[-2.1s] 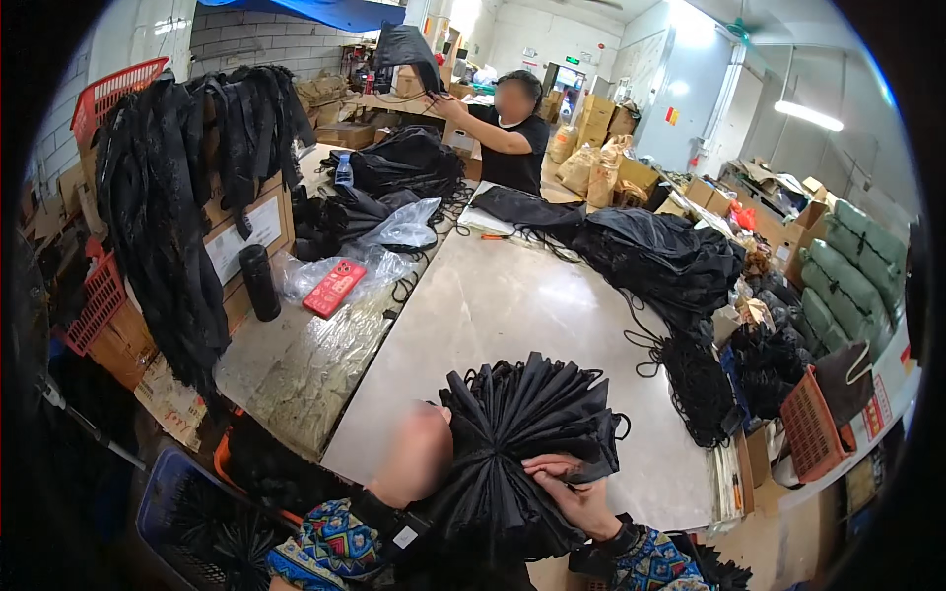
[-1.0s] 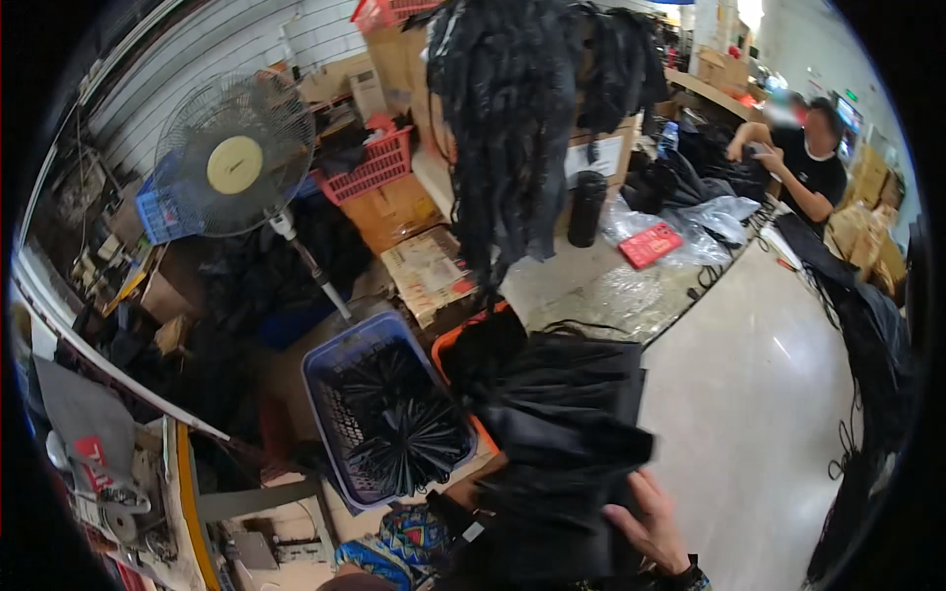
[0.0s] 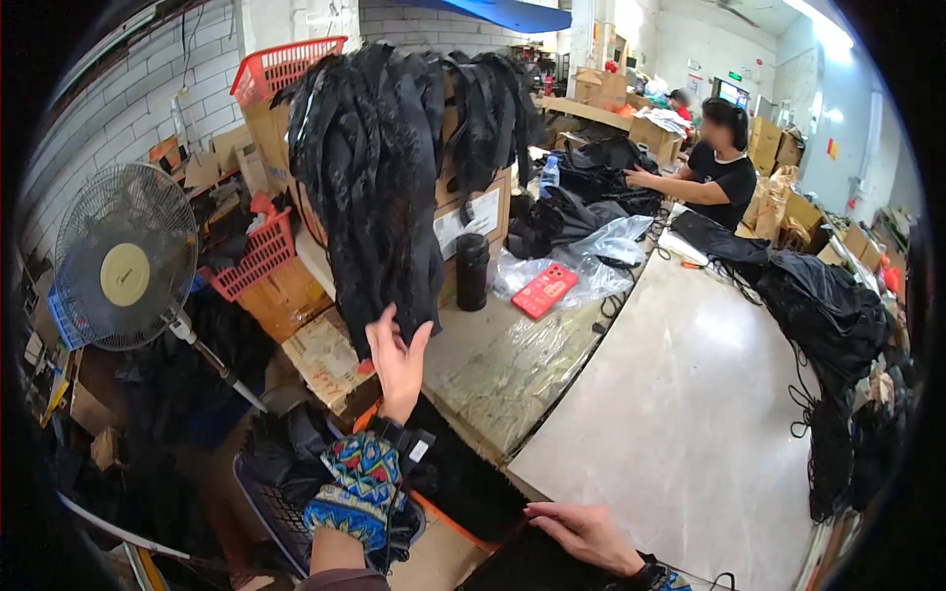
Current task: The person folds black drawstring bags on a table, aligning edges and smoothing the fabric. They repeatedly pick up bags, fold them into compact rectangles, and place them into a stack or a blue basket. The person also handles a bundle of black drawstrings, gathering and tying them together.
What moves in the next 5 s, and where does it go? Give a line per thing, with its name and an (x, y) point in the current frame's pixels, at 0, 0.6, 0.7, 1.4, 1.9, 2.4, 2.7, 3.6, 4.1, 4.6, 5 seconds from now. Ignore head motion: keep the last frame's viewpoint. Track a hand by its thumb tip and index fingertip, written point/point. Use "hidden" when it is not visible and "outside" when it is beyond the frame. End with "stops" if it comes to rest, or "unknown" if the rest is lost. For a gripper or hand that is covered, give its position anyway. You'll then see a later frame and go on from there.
long black fabric strip: hidden (439, 262) (438, 252) (438, 251) (461, 270) (465, 297) (478, 353) (505, 351) hidden hidden hidden
left hand: (421, 326)/(397, 315) (487, 389)/(476, 395) (483, 387)/(475, 394) (396, 119)/(382, 82) (401, 76)/(390, 61) (477, 353)/(489, 324) (463, 359)/(466, 336) (539, 405)/(559, 377) (632, 510)/(670, 511) outside outside
right hand: (538, 522)/(529, 507) (481, 373)/(486, 363) (481, 368)/(484, 367) (500, 368)/(506, 367) (567, 436)/(576, 429) (537, 415)/(550, 423) (545, 401)/(556, 389) (763, 527)/(769, 519) unknown

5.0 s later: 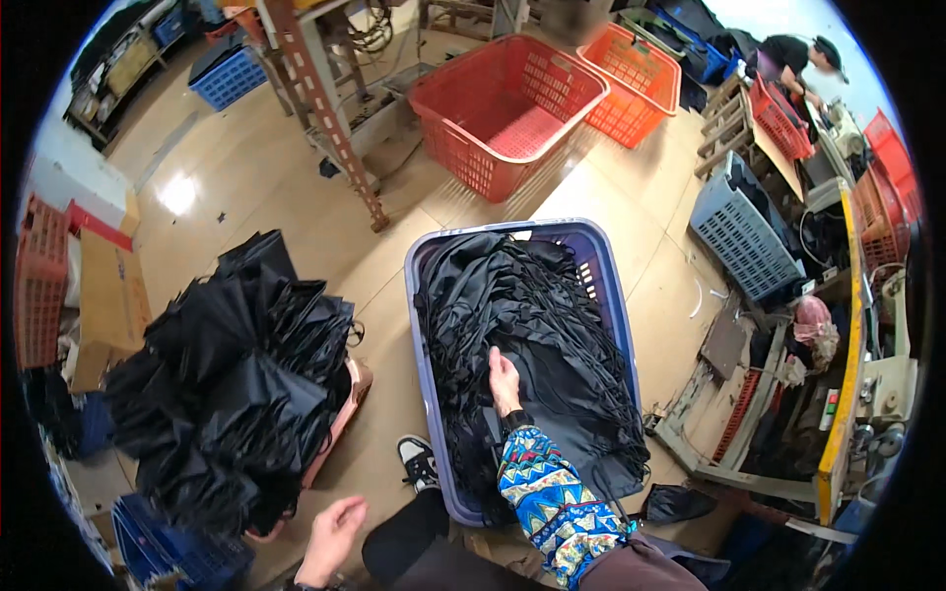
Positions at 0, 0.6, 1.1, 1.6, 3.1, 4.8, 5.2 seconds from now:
stack of black drawstring bags: (488, 340) (478, 327) (510, 317) (572, 414) (420, 506) hidden hidden
left hand: (365, 513)/(365, 502) (446, 333)/(409, 299) (494, 355)/(486, 318) (462, 346)/(427, 314) (383, 574)/(407, 532) unknown
right hand: (488, 348)/(493, 352) (485, 347)/(491, 336) (493, 323)/(492, 313) (606, 447)/(592, 441) outside/(379, 552) outside (535, 418)/(533, 415)

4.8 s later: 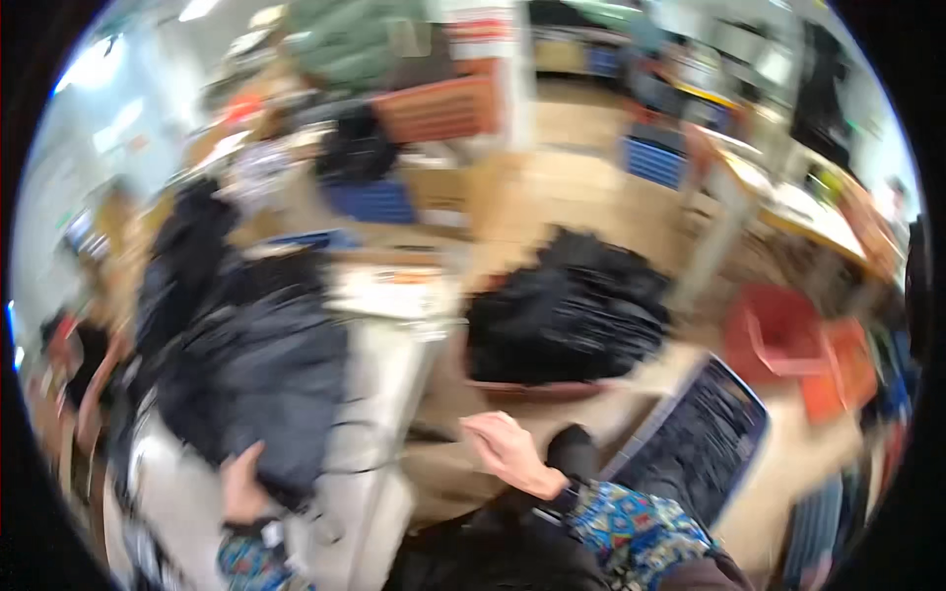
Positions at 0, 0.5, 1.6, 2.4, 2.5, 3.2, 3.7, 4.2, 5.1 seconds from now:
stack of black drawstring bags: hidden (680, 447) (684, 424) (701, 416) (704, 416) (711, 461) (728, 398) (386, 376) (277, 399)
left hand: (277, 473)/(278, 449) (392, 367)/(352, 331) (625, 395)/(626, 398) (690, 407)/(698, 389) (688, 410)/(697, 401) (695, 442)/(693, 437) (667, 413)/(666, 403) (426, 508)/(430, 480) (267, 439)/(257, 460)
right hand: (479, 443)/(470, 427) (660, 490)/(659, 489) (699, 426)/(692, 443) (694, 432)/(692, 444) (704, 426)/(700, 432) (693, 501)/(695, 505) (699, 440)/(704, 428) (388, 350)/(397, 307) (294, 433)/(278, 401)

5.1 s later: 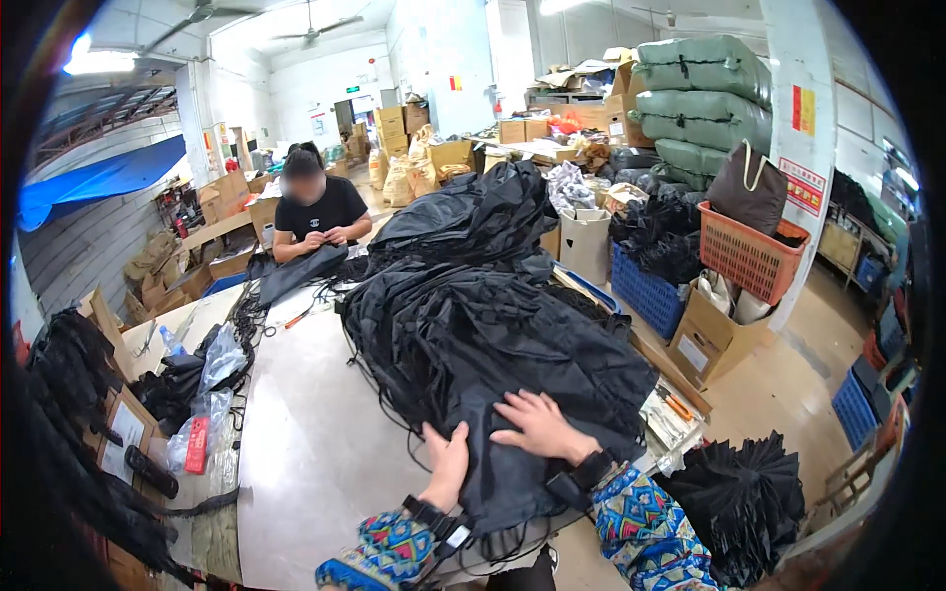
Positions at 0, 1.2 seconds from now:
stack of black drawstring bags: (506, 406) (429, 448)
left hand: (464, 423)/(428, 423) (339, 418)/(337, 392)
right hand: (495, 441)/(500, 406) (440, 442)/(425, 414)

